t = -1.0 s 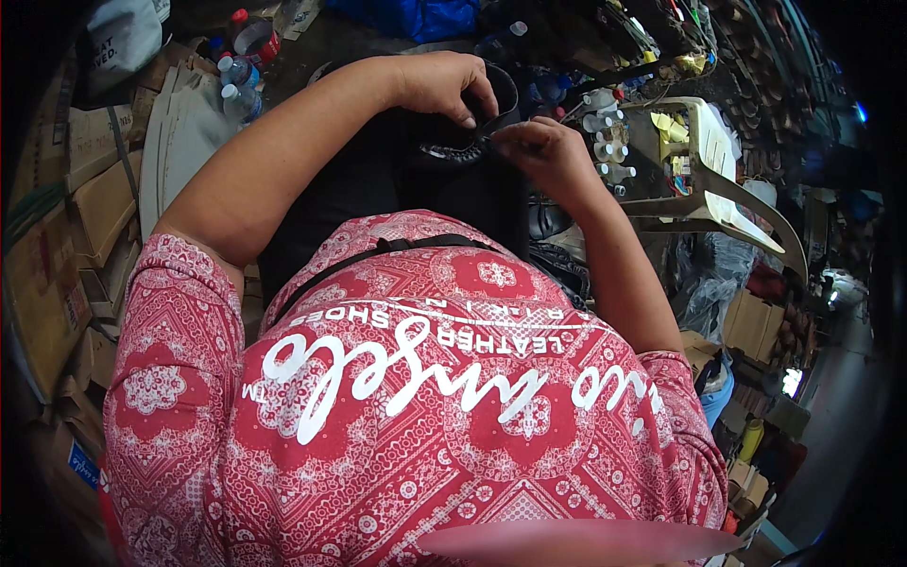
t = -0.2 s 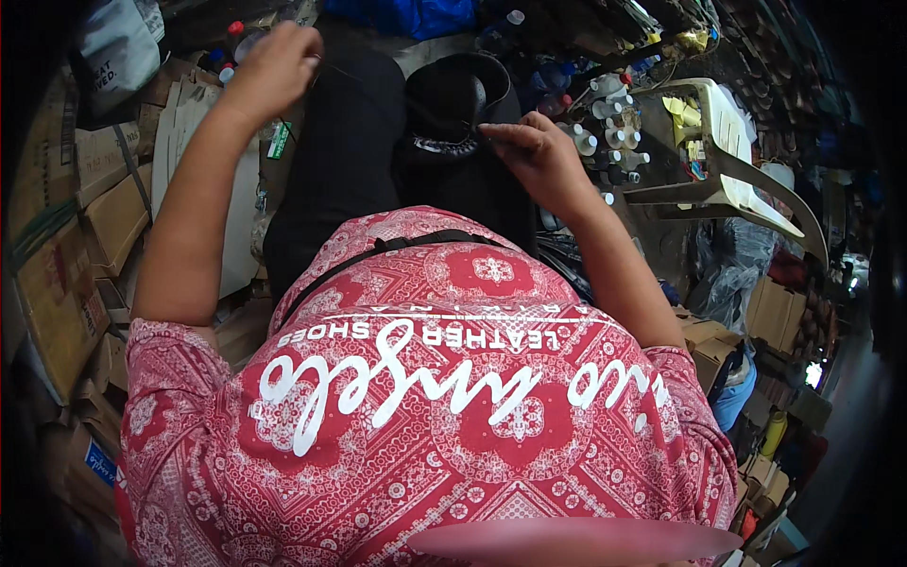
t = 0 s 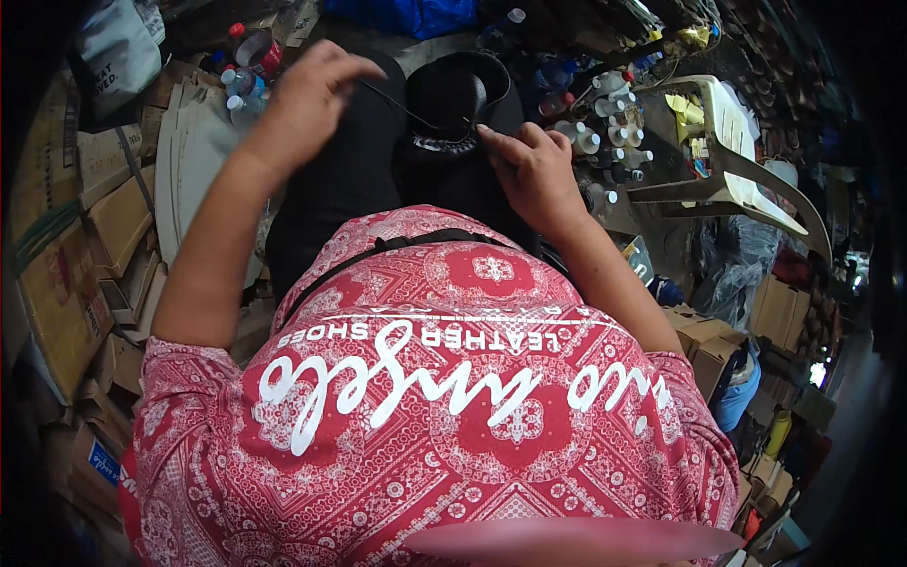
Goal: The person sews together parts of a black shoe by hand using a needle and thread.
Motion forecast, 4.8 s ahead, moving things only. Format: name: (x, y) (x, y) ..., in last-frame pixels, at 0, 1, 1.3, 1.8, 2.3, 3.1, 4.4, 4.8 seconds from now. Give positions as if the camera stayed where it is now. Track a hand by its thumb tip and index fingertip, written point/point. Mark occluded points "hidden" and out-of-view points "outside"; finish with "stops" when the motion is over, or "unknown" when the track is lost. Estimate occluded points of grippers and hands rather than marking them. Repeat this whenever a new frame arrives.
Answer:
sewing needle: (472, 125) (476, 128) (473, 127) (474, 125) (477, 127) (502, 129) hidden (490, 119)
black thread: (400, 106) (462, 124) (462, 123) hidden hidden hidden (444, 115) hidden
left hand: (340, 90)/(365, 78) (431, 118)/(445, 117) (436, 122)/(447, 121) (436, 129)/(444, 117) (450, 125)/(448, 117) (449, 122)/(449, 119) unknown
right hand: (496, 158)/(480, 133) (507, 133)/(483, 123) (503, 136)/(481, 124) (490, 136)/(478, 117) (485, 132)/(487, 125) (534, 106)/(539, 97) (693, 233)/(691, 221) (517, 129)/(511, 113)

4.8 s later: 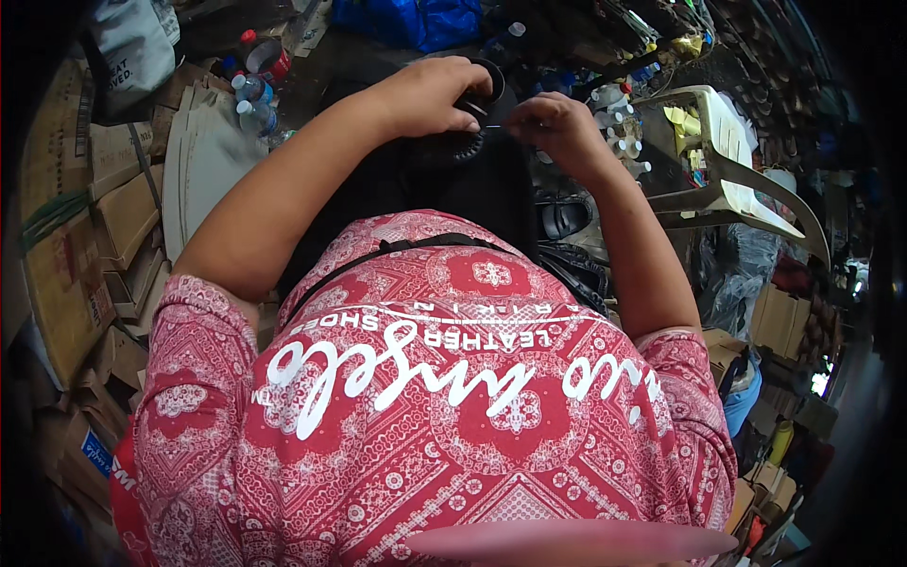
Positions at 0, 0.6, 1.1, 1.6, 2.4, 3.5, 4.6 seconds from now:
black leather shoe: (465, 116) (470, 118) (482, 115) (462, 129) (462, 119) (477, 101) (482, 118)
sewing needle: (492, 128) (486, 135) (484, 133) hidden hidden hidden (362, 172)
black thread: hidden hidden hidden hidden (499, 136) (526, 141) (425, 109)
left hand: (472, 123)/(489, 93) (476, 131)/(479, 119) (467, 134)/(488, 125) (472, 111)/(490, 89) (401, 19)/(419, 54) (469, 162)/(467, 139) (366, 190)/(377, 47)
right hand: (518, 136)/(511, 121) (496, 142)/(494, 132) (510, 148)/(495, 142) (490, 132)/(490, 129) (508, 143)/(515, 123) (606, 131)/(603, 112) (626, 72)/(630, 56)

